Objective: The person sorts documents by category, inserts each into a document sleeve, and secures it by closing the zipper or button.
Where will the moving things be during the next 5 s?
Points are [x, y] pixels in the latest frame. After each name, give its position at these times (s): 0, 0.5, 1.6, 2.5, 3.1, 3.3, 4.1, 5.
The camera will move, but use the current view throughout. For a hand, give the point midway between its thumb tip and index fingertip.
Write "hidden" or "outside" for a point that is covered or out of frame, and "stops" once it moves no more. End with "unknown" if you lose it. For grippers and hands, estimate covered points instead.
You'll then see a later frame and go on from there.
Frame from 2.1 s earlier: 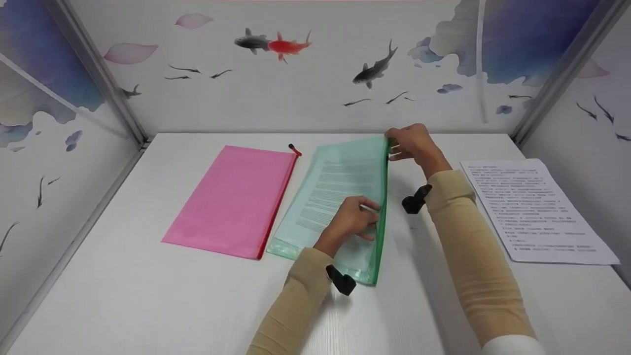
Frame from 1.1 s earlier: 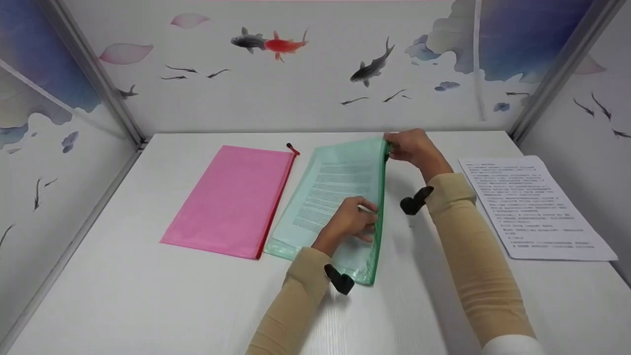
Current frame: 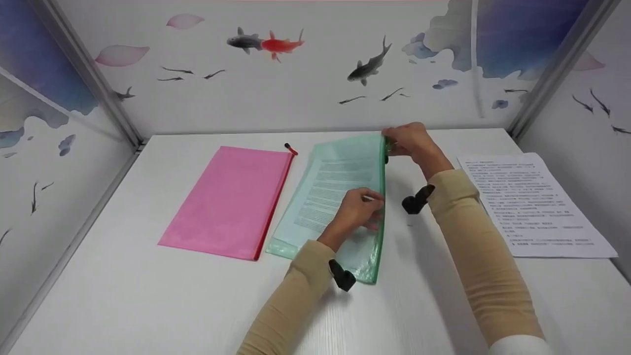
green zipper sleeve with documents: [336, 197] [336, 198] [335, 197] [339, 194] [344, 195] [346, 194] [354, 190] [360, 189]
left hand: [388, 202] [387, 167] [387, 165] [389, 194] [393, 221] [395, 234] [382, 273] [376, 299]
right hand: [390, 135] [388, 134] [387, 134] [392, 128] [398, 126] [399, 126] [409, 118] [420, 117]

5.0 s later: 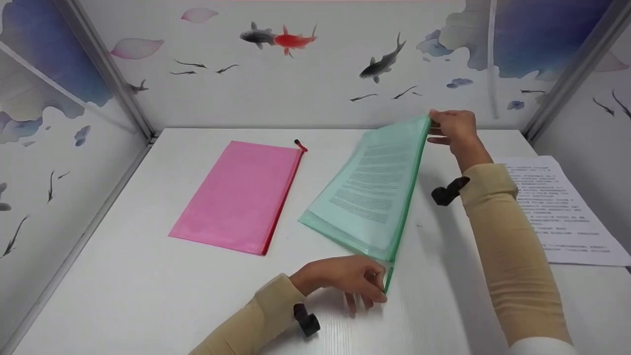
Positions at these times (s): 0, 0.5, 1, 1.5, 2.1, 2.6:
left hand: [383, 298] [382, 286] [369, 274] [346, 252] [317, 209] [295, 196]
right hand: [433, 116] [438, 130] [443, 147] [450, 163] [490, 171] [543, 185]

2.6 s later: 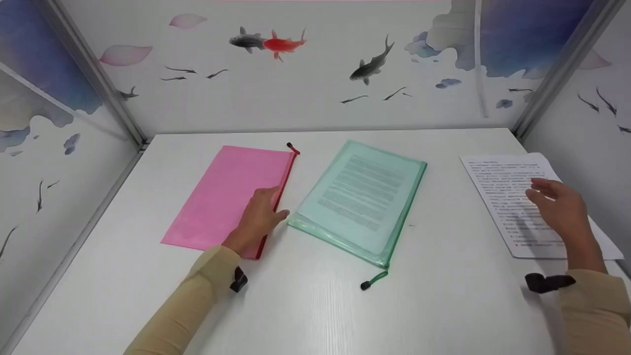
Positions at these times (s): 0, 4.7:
stack of white printed papers: [527, 204] [496, 175]
left hand: [288, 199] [270, 189]
right hand: [532, 182] [554, 195]

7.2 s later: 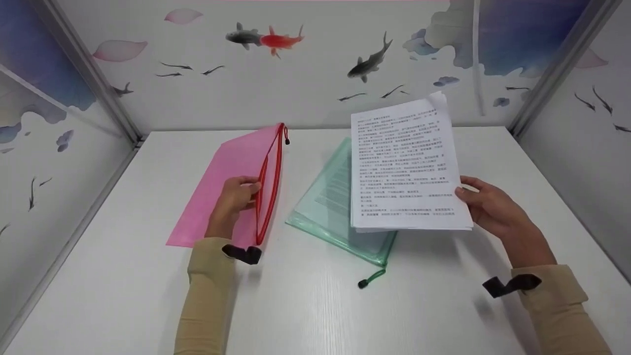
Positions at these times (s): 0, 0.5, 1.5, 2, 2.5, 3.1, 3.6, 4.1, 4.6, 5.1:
pink zipper sleeve: [230, 184] [254, 179] [250, 178] [250, 177] [250, 177] [251, 179] [255, 180] stops
stack of white printed papers: [406, 166] [406, 165] [357, 153] [336, 160] [332, 173] [339, 169] [338, 169] [332, 173] [330, 174] [323, 175]
left hand: [266, 184] [289, 180] [287, 175] [290, 174] [288, 173] [292, 175] [297, 177] stops
right hand: [456, 185] [455, 185] [402, 179] [383, 187] [382, 189] [391, 182] [388, 181] [380, 184] [375, 184] [367, 187]

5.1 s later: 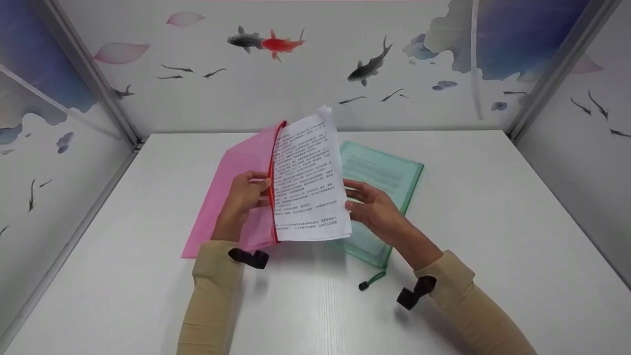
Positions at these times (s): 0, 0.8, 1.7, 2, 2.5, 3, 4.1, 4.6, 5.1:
stack of white printed papers: [302, 180] [293, 182] [295, 180] [291, 182] [288, 182] [285, 182] [285, 171] stops
right hand: [346, 193] [335, 193] [336, 189] [330, 192] [326, 194] [314, 196] [291, 202] [289, 203] [294, 198]

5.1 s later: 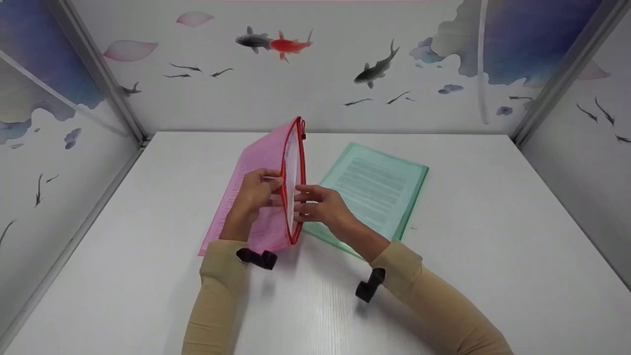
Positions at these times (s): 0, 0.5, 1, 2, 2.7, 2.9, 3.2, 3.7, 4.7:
pink zipper sleeve: [248, 187] [249, 187] [251, 189] [256, 189] [258, 190] stops
stack of white printed papers: [290, 174] [289, 174] [291, 176] [289, 180] [266, 176] [265, 178] [261, 181] [263, 185] [262, 188]
left hand: [287, 179] [287, 180] [289, 182] [290, 187] [297, 195] [299, 200] [300, 204] [309, 198] [325, 152]
right hand: [300, 198] [303, 177] [299, 137] [304, 117] [308, 123] stops

